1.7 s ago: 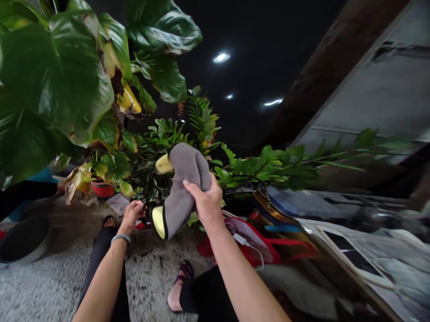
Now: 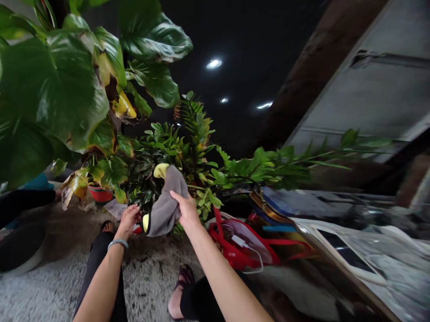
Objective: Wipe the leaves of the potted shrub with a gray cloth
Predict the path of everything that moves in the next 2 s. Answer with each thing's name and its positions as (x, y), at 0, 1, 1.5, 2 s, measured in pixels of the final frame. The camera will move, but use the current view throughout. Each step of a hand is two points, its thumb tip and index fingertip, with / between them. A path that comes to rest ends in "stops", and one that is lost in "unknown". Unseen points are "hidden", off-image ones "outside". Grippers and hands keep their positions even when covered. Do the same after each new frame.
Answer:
gray cloth with yellow underside: (166, 201) (149, 194) (162, 191) (176, 191)
right hand: (171, 192)/(174, 191) (149, 204)/(155, 191) (158, 199)/(164, 187) (173, 195)/(179, 184)

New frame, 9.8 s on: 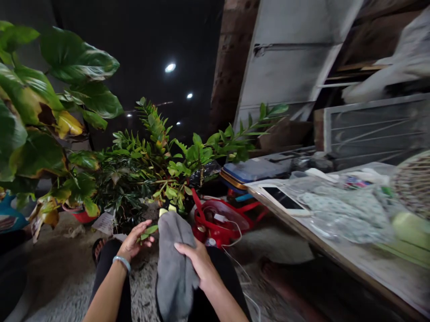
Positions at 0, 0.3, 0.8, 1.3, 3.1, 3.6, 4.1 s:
gray cloth with yellow underside: (175, 259) (192, 210) (189, 211) (187, 219) (113, 241) (113, 234) (131, 209)
left hand: (148, 225)/(152, 222) (143, 222)/(150, 222) (139, 220)/(147, 219) (139, 222)/(145, 220) (113, 216)/(111, 214) (114, 216)/(111, 215) (115, 215)/(112, 219)
right hand: (180, 239)/(182, 234) (196, 206)/(199, 202) (199, 205)/(200, 201) (193, 212)/(197, 208) (113, 225)/(114, 220) (112, 229)/(113, 218) (131, 207)/(136, 204)

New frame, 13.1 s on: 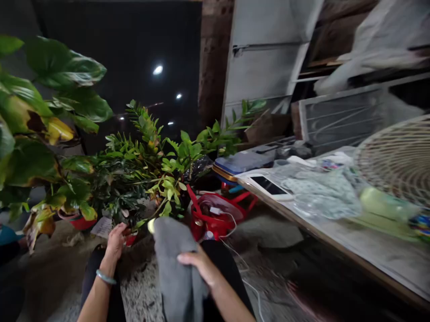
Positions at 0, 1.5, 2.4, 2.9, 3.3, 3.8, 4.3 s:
gray cloth with yellow underside: (178, 267) (200, 244) (179, 303) (160, 256) (171, 212) (159, 219) (147, 241)
left hand: (128, 225)/(126, 225) (143, 223)/(138, 220) (145, 229)/(147, 227) (140, 230)/(143, 224) (139, 230)/(141, 223) (142, 231)/(141, 227) (145, 237)/(144, 233)
right hand: (179, 258)/(176, 249) (201, 234)/(196, 222) (194, 315)/(179, 301) (167, 233)/(167, 232) (173, 210)/(175, 205) (163, 220)/(162, 213) (138, 245)/(142, 240)

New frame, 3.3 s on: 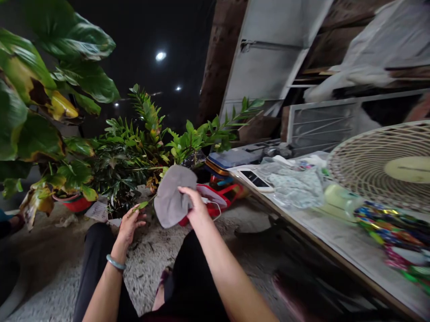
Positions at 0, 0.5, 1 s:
gray cloth with yellow underside: (175, 195) (163, 201) (149, 220)
left hand: (141, 211)/(142, 206) (143, 212)/(142, 208) (146, 218)/(144, 214)
right hand: (178, 193)/(178, 189) (167, 201)/(166, 196) (141, 223)/(144, 220)

